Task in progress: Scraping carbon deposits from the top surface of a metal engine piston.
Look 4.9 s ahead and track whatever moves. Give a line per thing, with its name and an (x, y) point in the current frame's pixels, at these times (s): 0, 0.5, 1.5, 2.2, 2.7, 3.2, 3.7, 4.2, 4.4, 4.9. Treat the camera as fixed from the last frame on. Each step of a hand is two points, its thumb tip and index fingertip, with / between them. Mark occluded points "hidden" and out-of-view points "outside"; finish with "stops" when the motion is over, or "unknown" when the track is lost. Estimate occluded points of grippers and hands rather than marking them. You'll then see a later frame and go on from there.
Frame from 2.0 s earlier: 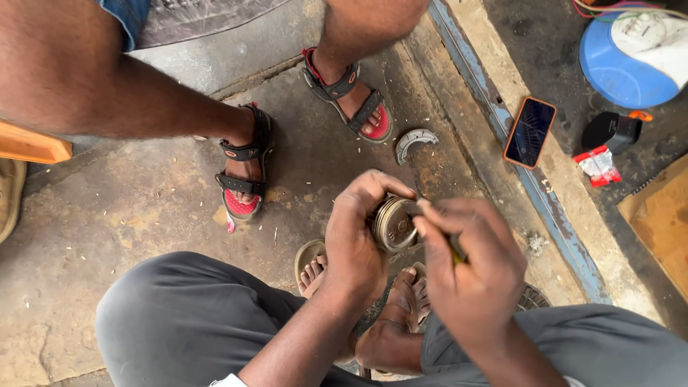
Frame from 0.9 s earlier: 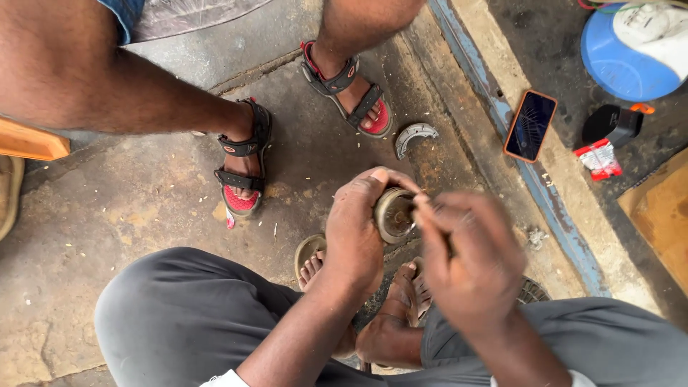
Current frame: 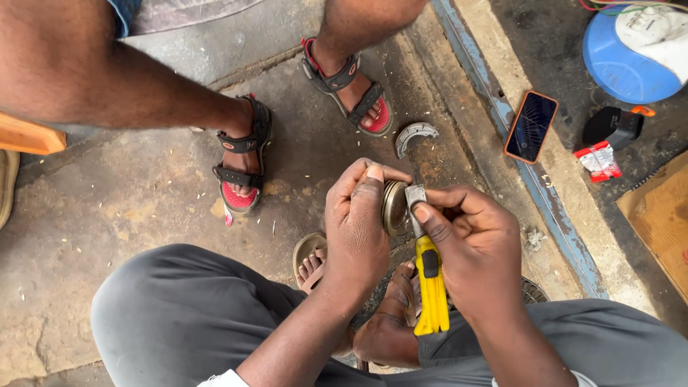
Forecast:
metal engine piston: (396, 209) (407, 212) (373, 210) (374, 211) (378, 214) (380, 187) (412, 193) (405, 188) (417, 193) (420, 192)
yellow utility knife: (428, 263) (441, 250) (433, 228) (433, 252) (437, 251) (450, 238) (462, 237) (463, 238) (467, 240) hidden
left hand: (371, 169)/(404, 184) (386, 173)/(400, 180) (347, 190)/(377, 182) (362, 201)/(386, 197) (363, 206)/(385, 202) (347, 167)/(389, 152) (389, 168)/(420, 153) (380, 168)/(417, 160) (385, 172)/(422, 162) (395, 172)/(421, 158)
right hand: (419, 213)/(419, 201) (434, 202)/(435, 187) (409, 223)/(411, 214) (406, 232)/(413, 229) (402, 237)/(408, 233) (417, 220)/(426, 217) (437, 204)/(443, 192) (438, 201)/(442, 199) (441, 200)/(444, 195) (448, 199)/(451, 195)

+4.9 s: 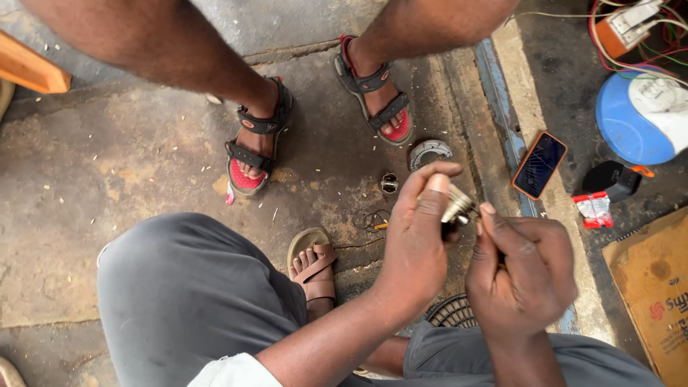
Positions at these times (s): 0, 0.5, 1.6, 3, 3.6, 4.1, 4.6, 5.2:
metal engine piston: (456, 205) (477, 195) (486, 202) (467, 186) (467, 188) (472, 187) (458, 190) (466, 194)
yellow utility knife: hidden hidden (534, 261) hidden (516, 257) hidden hidden hidden
left hand: (436, 182)/(461, 173) (489, 228)/(483, 148) (495, 235)/(480, 164) (478, 208)/(470, 155) (471, 203)/(466, 160) (472, 236)/(467, 151) (471, 215)/(458, 172) (472, 211)/(471, 189)
right hand: (480, 217)/(487, 214) (507, 214)/(517, 210) (513, 218)/(523, 216) (494, 210)/(506, 204) (499, 211)/(508, 209) (498, 207)/(509, 200) (488, 211)/(499, 202) (492, 209)/(503, 199)

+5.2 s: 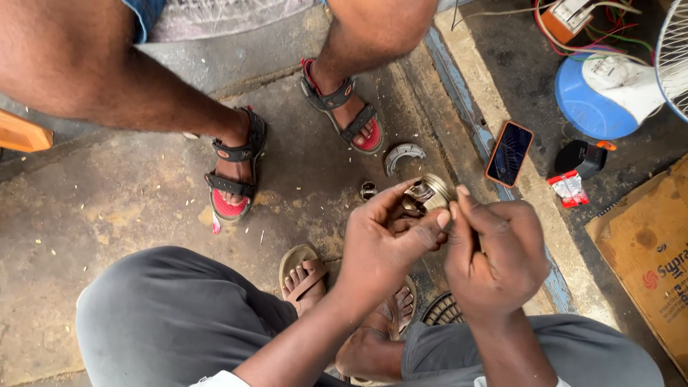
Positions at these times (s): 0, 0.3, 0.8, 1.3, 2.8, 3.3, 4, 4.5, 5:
metal engine piston: (427, 195) (423, 197) (418, 188) (429, 194) (448, 288) (317, 274) (269, 335) (277, 339) (320, 297)
yellow utility knife: hidden hidden hidden hidden (431, 235) (328, 216) (284, 268) (284, 274) (323, 244)
red and white snack packet: (568, 189) (568, 189) (568, 189) (568, 189) (568, 189) (568, 189) (524, 194) (517, 208) (521, 210)
left hand: (433, 211)/(432, 189) (428, 211)/(431, 192) (431, 212)/(418, 173) (436, 218)/(429, 164) (432, 298)/(463, 265) (304, 278)/(327, 246) (299, 300)/(302, 315) (302, 303)/(310, 319) (301, 291)/(323, 280)
right hand: (452, 206)/(459, 196) (447, 206)/(453, 200) (445, 203)/(454, 194) (448, 202)/(456, 192) (456, 204)/(458, 188) (563, 227)/(579, 220) (524, 220)/(534, 210) (517, 225)/(525, 217) (523, 226)/(525, 221)

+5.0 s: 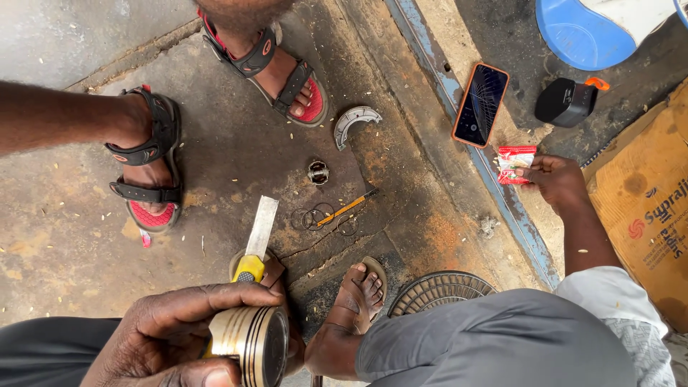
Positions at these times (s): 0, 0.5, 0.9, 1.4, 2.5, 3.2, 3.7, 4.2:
red and white snack packet: (516, 164) (513, 167) (515, 169) (516, 166) (542, 150) (575, 141) (549, 137) (549, 137)
left hand: (216, 351)/(258, 314) (228, 371)/(266, 307) (233, 378)/(270, 311) (238, 375)/(274, 310) (235, 369)/(271, 309) (233, 360)/(268, 305) (226, 361)/(261, 302) (220, 372)/(259, 310)
right hand: (520, 171)/(523, 164) (520, 174)/(522, 168) (522, 172)/(525, 166) (524, 171)/(526, 164) (542, 166)/(538, 151) (569, 152)/(574, 142) (569, 163)/(584, 151) (497, 180)/(500, 161)

